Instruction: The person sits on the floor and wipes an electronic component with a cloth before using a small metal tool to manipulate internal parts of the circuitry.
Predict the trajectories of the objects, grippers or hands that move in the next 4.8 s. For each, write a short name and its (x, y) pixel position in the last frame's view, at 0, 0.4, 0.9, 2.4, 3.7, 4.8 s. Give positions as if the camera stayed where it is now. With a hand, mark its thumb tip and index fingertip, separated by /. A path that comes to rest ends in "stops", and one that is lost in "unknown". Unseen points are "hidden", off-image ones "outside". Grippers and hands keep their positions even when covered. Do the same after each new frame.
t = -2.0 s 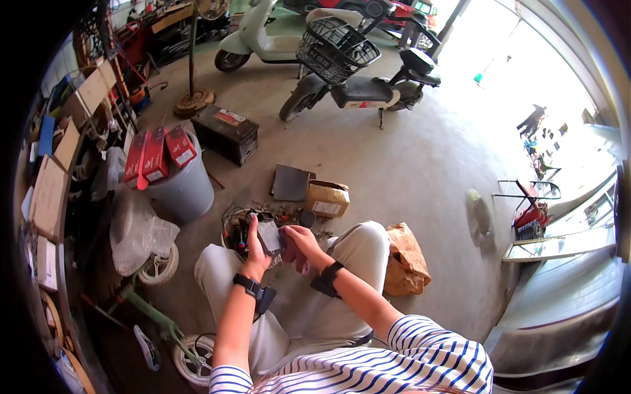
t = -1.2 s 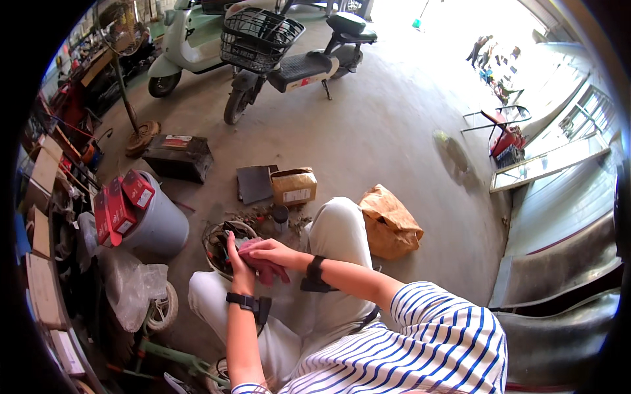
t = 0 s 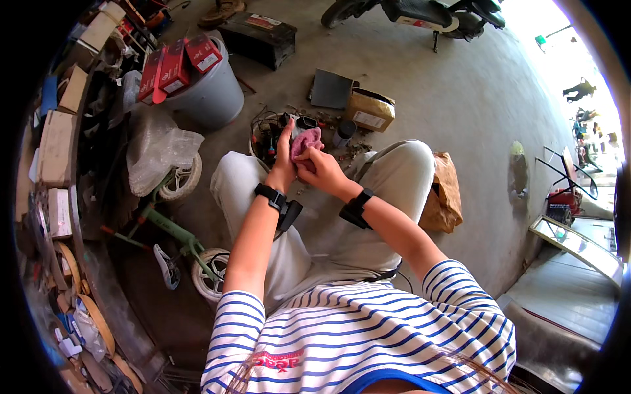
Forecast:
pinkish-red cloth: (306, 145) (317, 142) (325, 153) (318, 143) (327, 153) (318, 162)
left hand: (288, 120)/(316, 133) (293, 119)/(314, 124) (287, 117)/(305, 121) (300, 139)/(298, 143) (294, 137)/(306, 131) (297, 123)/(315, 133)
right hand: (299, 170)/(302, 160) (311, 150)/(314, 142) (326, 131)/(329, 130) (315, 139)/(316, 133) (322, 136)/(322, 135) (313, 140)/(312, 139)

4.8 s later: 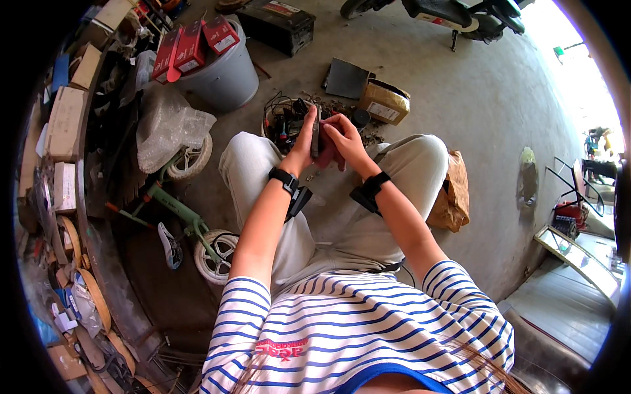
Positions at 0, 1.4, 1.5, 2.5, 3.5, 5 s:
silver electronic control module: (317, 130) (317, 135) (316, 135) (309, 128) (313, 131) (316, 116)
pinkish-red cloth: (329, 148) (324, 148) (324, 148) (322, 153) (332, 132) (339, 146)
left hand: (310, 107)/(328, 119) (315, 115)/(300, 125) (313, 115)/(298, 125) (302, 116)/(321, 112) (301, 104)/(337, 111) (333, 119)/(303, 96)
right hand: (325, 126)/(325, 124) (322, 133)/(322, 125) (321, 134)/(320, 126) (313, 147)/(312, 142) (336, 123)/(338, 109) (339, 126)/(330, 110)

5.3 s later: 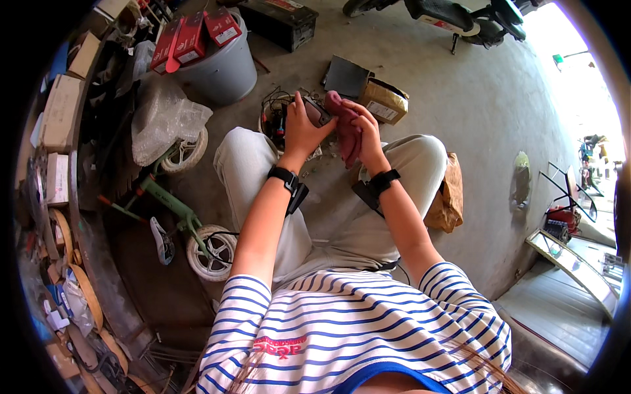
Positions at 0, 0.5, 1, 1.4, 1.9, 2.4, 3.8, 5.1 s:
silver electronic control module: (314, 112) (333, 133) (339, 136) (318, 115) (295, 121) (311, 126) (307, 122) (321, 119)
pinkish-red cloth: (345, 128) (344, 132) (352, 133) (337, 138) (319, 135) (339, 134) (330, 156) (340, 123)
left hand: (334, 119)/(294, 90) (341, 144)/(324, 97) (346, 154)/(340, 103) (327, 119)/(307, 91) (275, 102)/(298, 98) (289, 101)/(311, 97) (284, 103)/(295, 110) (310, 104)/(306, 115)
right hand: (355, 120)/(344, 103) (346, 120)/(337, 119) (354, 113)/(347, 110) (338, 120)/(331, 109) (327, 138)/(315, 129) (340, 120)/(336, 110) (319, 131)/(318, 124) (332, 121)/(334, 111)

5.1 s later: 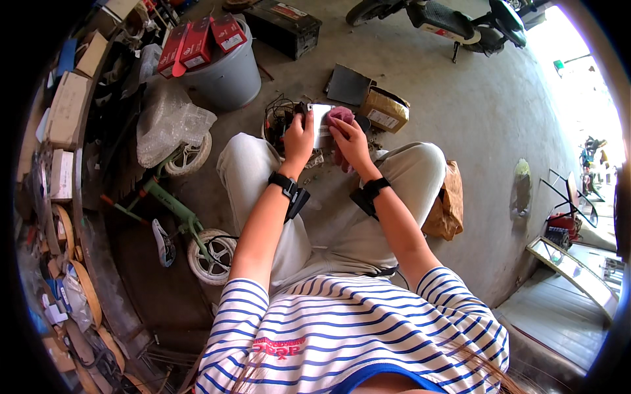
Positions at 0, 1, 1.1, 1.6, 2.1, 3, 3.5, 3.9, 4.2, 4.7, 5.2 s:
pinkish-red cloth: (340, 130) (352, 125) (347, 127) (344, 151) (334, 151) (348, 139) (350, 119) (334, 124) (321, 134) (320, 141) (322, 139)
left hand: (311, 112)/(307, 122) (314, 111)/(311, 120) (311, 110)/(308, 119) (319, 114)/(314, 123) (322, 117)/(313, 127) (317, 114)/(314, 121) (303, 109)/(308, 117) (319, 116)/(315, 125) (306, 113)/(315, 127) (309, 121)/(312, 125) (296, 116)/(300, 120)
right hand: (333, 128)/(335, 118) (346, 119)/(354, 114) (348, 120)/(354, 118) (339, 124)/(343, 117) (329, 139)/(326, 130) (358, 115)/(360, 112) (351, 119)/(357, 105) (333, 133)/(333, 114) (325, 149)/(316, 132) (323, 153)/(312, 140) (320, 155)/(310, 148)

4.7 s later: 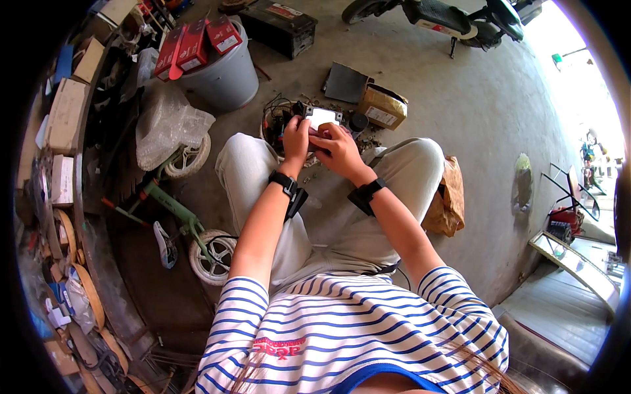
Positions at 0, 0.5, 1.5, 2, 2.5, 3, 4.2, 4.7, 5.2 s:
silver electronic control module: (321, 124) (313, 121) (314, 124) (315, 124) (314, 123) (317, 123) (317, 126) (318, 131) (321, 139)
pinkish-red cloth: (317, 139) (319, 137) (335, 131) (336, 131) (335, 130) (322, 133) (339, 128) (327, 124) (325, 128)
left hand: (306, 119)/(309, 124) (292, 114)/(297, 119) (299, 118)/(300, 116) (301, 121)/(302, 118) (296, 120)/(299, 120) (304, 121)/(304, 116) (305, 112)/(299, 115) (323, 127)/(315, 126) (321, 133)/(315, 130)
right hand: (320, 151)/(309, 138) (318, 153)/(307, 146) (340, 127)/(340, 111) (341, 127)/(341, 111) (339, 128)/(340, 111) (325, 143)/(316, 131) (342, 125)/(344, 107) (330, 137)/(324, 120) (330, 141)/(322, 132)

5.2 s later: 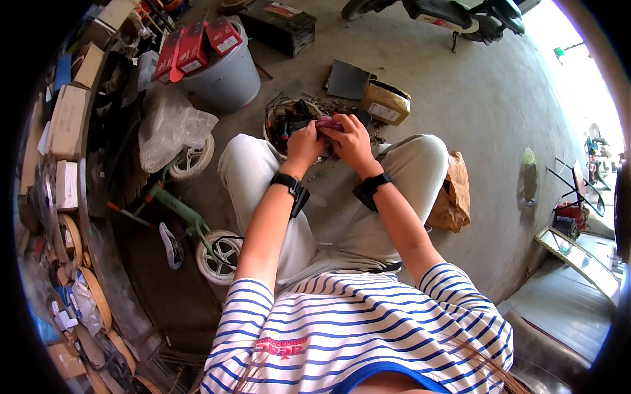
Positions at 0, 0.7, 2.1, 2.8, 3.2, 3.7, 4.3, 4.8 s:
silver electronic control module: (323, 138) (327, 127) (312, 127) (308, 130) (317, 135) (317, 137) (303, 134) (298, 136)
pinkish-red cloth: (327, 127) (339, 135) (323, 151) (330, 124) (339, 134) (337, 147) (323, 153) (318, 151)
left hand: (323, 132)/(317, 129) (329, 132)/(320, 129) (295, 106)/(308, 112) (288, 109)/(315, 107) (302, 110)/(326, 114) (308, 114)/(326, 118) (284, 110)/(299, 116) (276, 116)/(299, 118)
right hand: (333, 139)/(324, 130) (347, 125)/(340, 114) (327, 137)/(319, 120) (338, 131)/(328, 121) (344, 125)/(340, 111) (339, 135)/(329, 121) (326, 150)/(313, 141) (323, 150)/(312, 143)

